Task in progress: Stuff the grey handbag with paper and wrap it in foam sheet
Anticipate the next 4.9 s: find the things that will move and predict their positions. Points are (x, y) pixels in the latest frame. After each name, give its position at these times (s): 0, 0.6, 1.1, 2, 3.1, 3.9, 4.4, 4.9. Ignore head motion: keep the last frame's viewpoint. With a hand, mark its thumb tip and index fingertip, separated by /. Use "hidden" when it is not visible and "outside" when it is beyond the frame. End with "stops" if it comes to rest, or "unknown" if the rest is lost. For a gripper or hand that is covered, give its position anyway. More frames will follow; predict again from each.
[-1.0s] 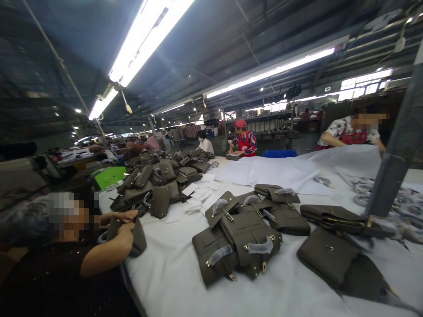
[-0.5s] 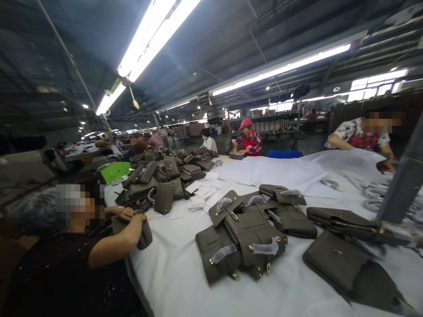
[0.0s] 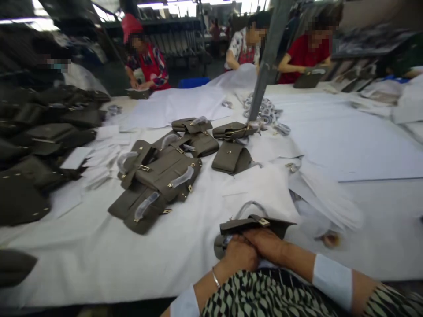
grey handbag with gold clasp: (250, 234) (242, 219) (240, 213) (234, 220) (224, 220) (221, 219) (221, 222) (222, 226)
left hand: (261, 258)/(255, 250) (240, 213)/(236, 213) (232, 206)/(230, 205) (230, 216)/(228, 214) (222, 209)/(218, 214) (229, 220)/(227, 207) (227, 225)/(226, 213) (227, 229)/(227, 217)
right hand: (253, 241)/(244, 239) (253, 198)/(249, 188) (246, 220)/(242, 206) (236, 222)/(243, 230) (244, 222)/(246, 214) (260, 213)/(260, 207) (263, 222)/(262, 212) (279, 233)/(277, 219)

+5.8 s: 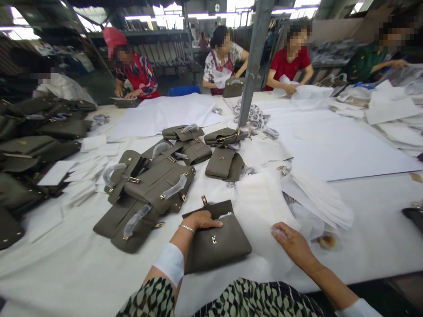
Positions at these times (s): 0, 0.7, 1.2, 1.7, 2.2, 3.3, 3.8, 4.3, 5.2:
grey handbag with gold clasp: (216, 238) (216, 255) (216, 253) (216, 247) (202, 246) (209, 245) (212, 243) stops
white foam sheet: (263, 207) (263, 213) (263, 216) (262, 215) (234, 248) (224, 264) (225, 254) (222, 258) (224, 257)
left hand: (223, 224)/(211, 227) (222, 263)/(228, 253) (219, 266)/(227, 254) (226, 261)/(223, 238) (174, 221)/(191, 222) (197, 258)/(196, 252) (191, 252)/(189, 259) (193, 257)/(195, 243) (225, 269)/(220, 242)
right hand: (274, 232)/(273, 231) (270, 217)/(272, 218) (266, 218)/(268, 218) (273, 210)/(274, 209) (231, 217)/(232, 219) (223, 234)/(225, 235) (223, 230)/(226, 221) (222, 238)/(223, 224) (224, 234)/(226, 224)

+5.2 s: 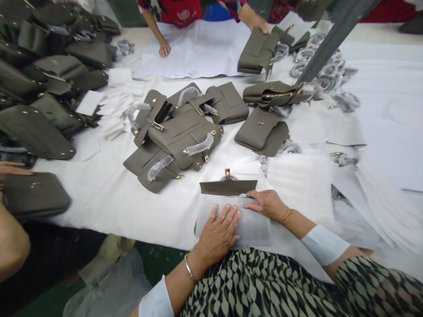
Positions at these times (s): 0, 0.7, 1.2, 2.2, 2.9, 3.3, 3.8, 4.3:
grey handbag with gold clasp: (229, 208) (229, 207) (229, 208) (229, 206) (230, 204) (226, 206) (230, 214) (232, 218)
white foam sheet: (237, 222) (239, 220) (239, 220) (234, 219) (235, 218) (237, 218) (233, 229) (232, 236)
left hand: (239, 236)/(240, 213) (247, 243)/(240, 209) (240, 243)/(237, 212) (230, 241)/(235, 224) (234, 231)/(232, 213) (236, 221)/(232, 212) (235, 228)/(233, 213) (231, 228)/(230, 215)
right hand: (245, 206)/(248, 197) (245, 195)/(246, 191) (237, 212)/(237, 213) (234, 217)/(235, 210) (233, 216)/(234, 209) (234, 184)/(234, 171) (230, 202)/(228, 200) (235, 226)/(227, 215)

